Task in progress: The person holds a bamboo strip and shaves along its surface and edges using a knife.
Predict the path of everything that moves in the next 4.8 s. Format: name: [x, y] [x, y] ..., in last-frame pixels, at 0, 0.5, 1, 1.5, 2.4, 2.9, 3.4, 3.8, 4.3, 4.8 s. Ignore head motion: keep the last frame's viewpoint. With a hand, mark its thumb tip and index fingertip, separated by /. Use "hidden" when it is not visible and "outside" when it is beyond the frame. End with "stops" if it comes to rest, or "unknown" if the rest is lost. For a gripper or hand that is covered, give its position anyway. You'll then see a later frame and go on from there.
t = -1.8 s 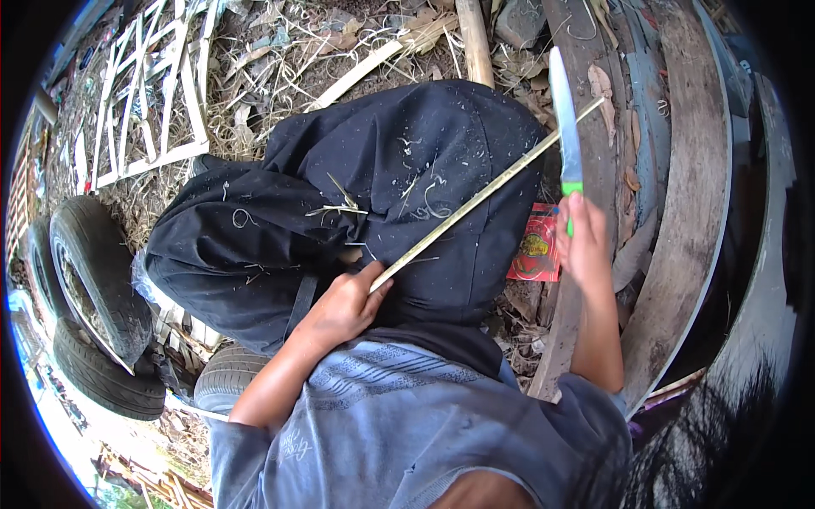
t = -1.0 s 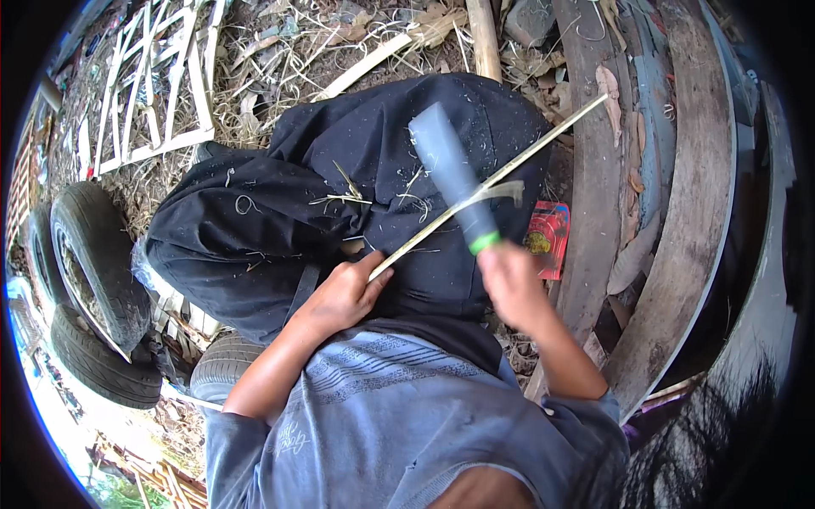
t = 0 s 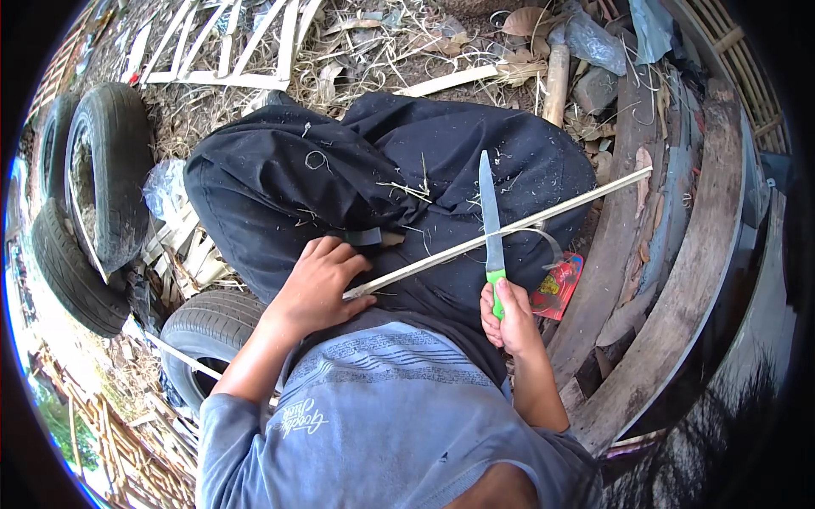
green-handled knife: [493, 235] [501, 238] [510, 230] [513, 227] [503, 219] [498, 212] [496, 211] [490, 204] [478, 201] [526, 202]
bamboo strip: [499, 234] [499, 231] [487, 218] [491, 213] [486, 205] [480, 203] stops
left hand: [375, 297]/[366, 264] [357, 286]/[353, 272] [339, 252]/[339, 234] [339, 245]/[343, 222] [340, 232]/[343, 206] [338, 226]/[343, 201] [345, 226]/[344, 197] [343, 220]/[345, 194] [347, 223]/[345, 196] [339, 235]/[336, 208]
right hand: [501, 274]/[489, 303] [503, 282]/[492, 309] [517, 268]/[501, 302] [515, 269]/[499, 301] [506, 261]/[486, 294] [498, 258]/[481, 288] [499, 254]/[481, 288] [493, 248]/[474, 285] [482, 244]/[473, 276] [478, 231]/[473, 241]

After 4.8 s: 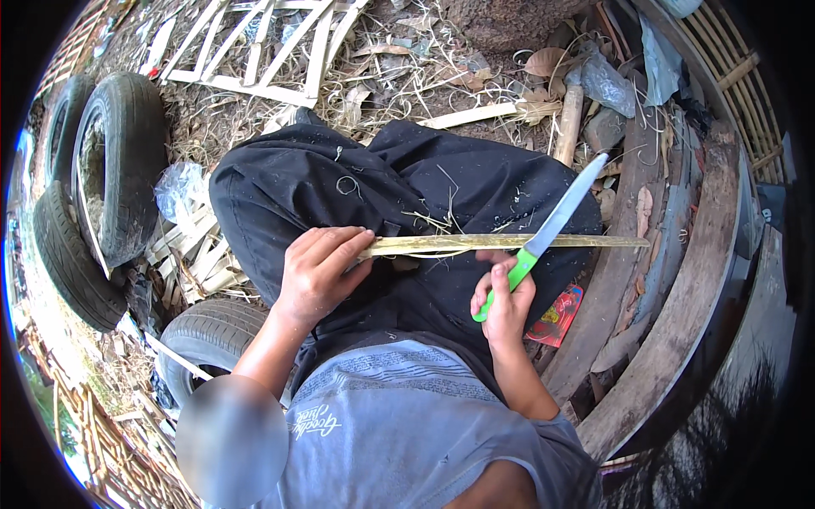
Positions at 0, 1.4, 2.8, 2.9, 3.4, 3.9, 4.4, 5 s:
green-handled knife: [541, 239] [489, 249] [498, 249] [509, 243] [488, 245] [486, 248] [486, 244] [478, 244]
bamboo strip: [499, 241] [508, 234] [500, 228] [495, 228] [497, 226] [494, 229] stops
left hand: [366, 259]/[369, 234] [353, 282]/[369, 262] [361, 283]/[364, 273] stops
right hand: [496, 264]/[490, 273] [495, 293]/[486, 313] [495, 278]/[482, 304] [511, 273]/[499, 297] [486, 276]/[476, 301] [488, 281]/[480, 307] [493, 276]/[482, 304] [486, 276]/[479, 305]

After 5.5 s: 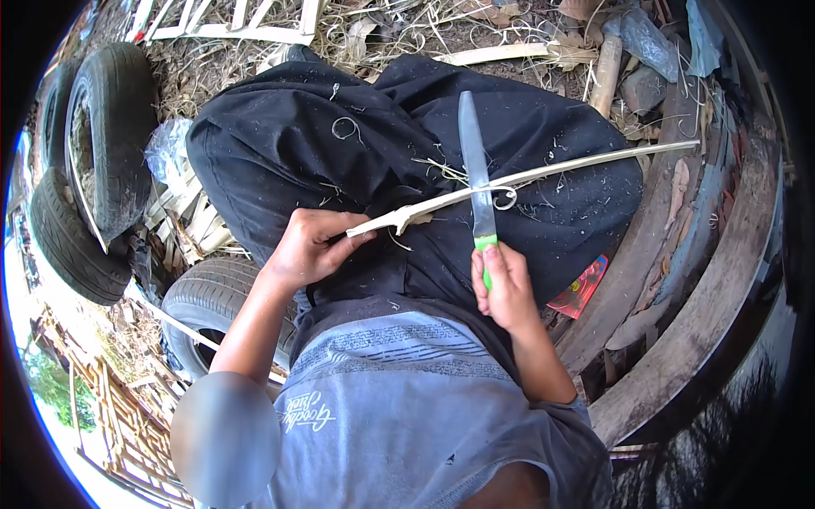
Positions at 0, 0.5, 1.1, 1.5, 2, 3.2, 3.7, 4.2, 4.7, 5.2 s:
green-handled knife: [481, 201] [482, 203] [480, 207] [473, 206] [475, 206] [463, 208] [459, 208] [578, 200] [618, 113] [509, 247]
bamboo strip: [518, 177] [518, 185] [516, 181] [517, 179] [519, 178] [516, 179] [517, 179] [524, 177] [602, 124] [478, 127]
left hand: [367, 236]/[372, 224] [366, 238]/[372, 225] [367, 236]/[373, 221] [367, 232]/[371, 221] [368, 233]/[374, 218] [367, 230]/[371, 222] [366, 232]/[370, 223] [367, 230]/[373, 223] [420, 290]/[429, 221] [325, 93]/outside
right hand: [490, 242]/[478, 273] [484, 249]/[475, 275] [495, 239]/[478, 275] [478, 245]/[466, 273] [487, 239]/[476, 279] [469, 249]/[465, 280] [463, 251]/[460, 282] [547, 221]/[532, 240] [540, 193]/[564, 197] [538, 305]/[535, 279]

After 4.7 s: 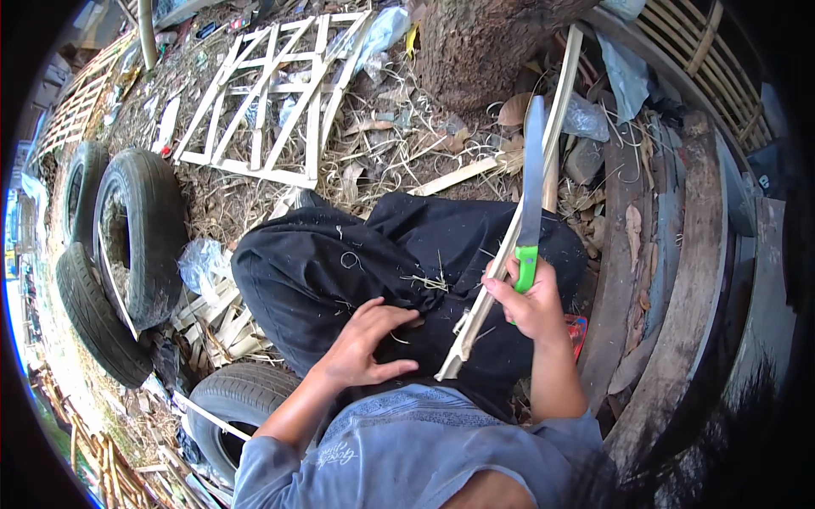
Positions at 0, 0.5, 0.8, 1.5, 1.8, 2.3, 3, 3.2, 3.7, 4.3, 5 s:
green-handled knife: [531, 204] [475, 324] [455, 336] [333, 253] [357, 203] [366, 206] [379, 168] [352, 251] [372, 241] [480, 136] [366, 204]
bamboo strip: [521, 216] [437, 245] [400, 291] [342, 214] [346, 228] [354, 231] [354, 228] [361, 226] [360, 225] [364, 224] [351, 220]
left hand: [415, 367]/[414, 316] [335, 238]/[360, 167] [324, 288]/[324, 242] [294, 333]/[292, 353] [297, 332]/[295, 351] [297, 333]/[292, 350] [298, 329]/[293, 348] [297, 328]/[290, 348] [299, 329]/[293, 348] [312, 331]/[301, 352] [316, 320]/[302, 343]
right hand: [486, 280]/[504, 278] [507, 361]/[501, 343] [511, 349]/[504, 335] [363, 265]/[385, 251] [375, 218]/[404, 213] [377, 261]/[400, 248] [390, 227]/[415, 219] [386, 253]/[402, 237] [401, 247]/[423, 232] [499, 158]/[518, 177] [385, 211]/[415, 198]

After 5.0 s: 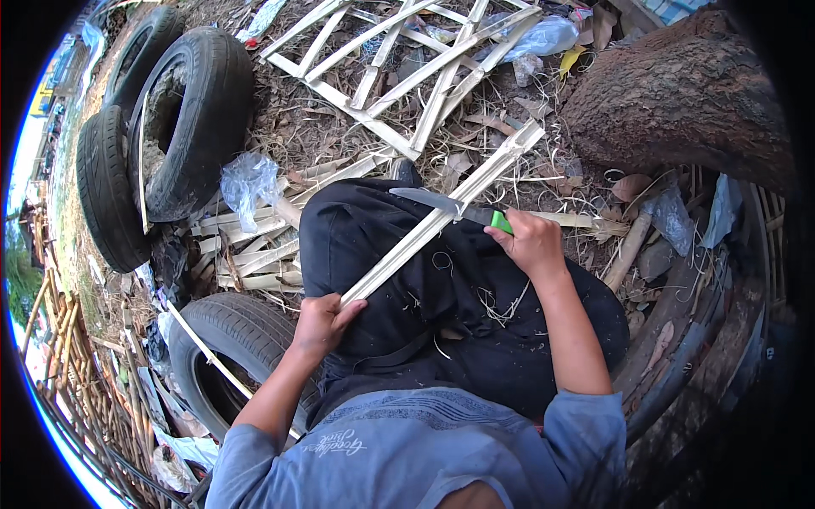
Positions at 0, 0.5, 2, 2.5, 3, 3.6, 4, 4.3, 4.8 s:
green-handled knife: [466, 211] [508, 184] [484, 186] [507, 166] [443, 221] [520, 157] [513, 164] [520, 173] [441, 227]
right hand: [484, 229]/[515, 229] [519, 215]/[546, 225] [501, 215]/[518, 227] [524, 191]/[549, 201] [496, 214]/[526, 221] [525, 198]/[530, 224] [519, 210]/[544, 214] [535, 201]/[556, 210] [477, 242]/[502, 245]

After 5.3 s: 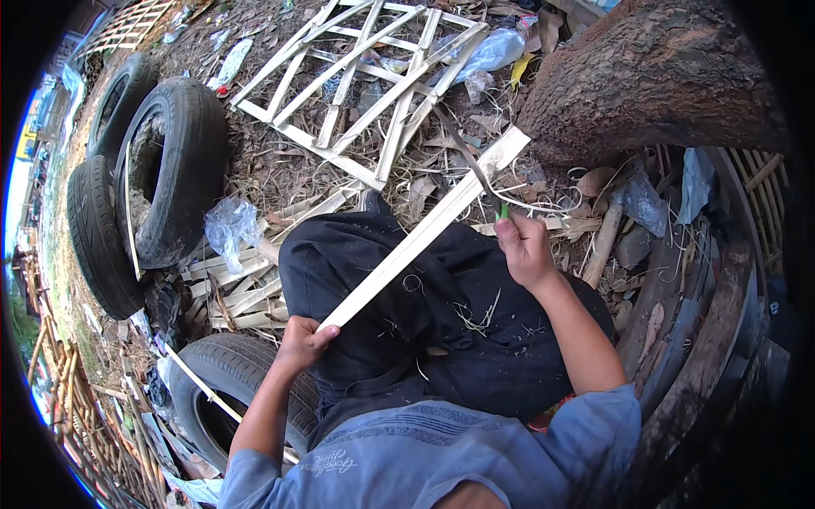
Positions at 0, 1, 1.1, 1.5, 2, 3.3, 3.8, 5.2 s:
green-handled knife: [479, 172] [568, 178] [476, 235] [609, 130] [506, 159] [426, 266] [482, 172] [516, 116]
right hand: [498, 220]/[507, 237] [532, 226]/[535, 239] [492, 256]/[509, 257] [581, 169]/[587, 183] [528, 202]/[543, 212] [475, 246]/[501, 242] [502, 201]/[524, 206] [485, 167]/[486, 171]

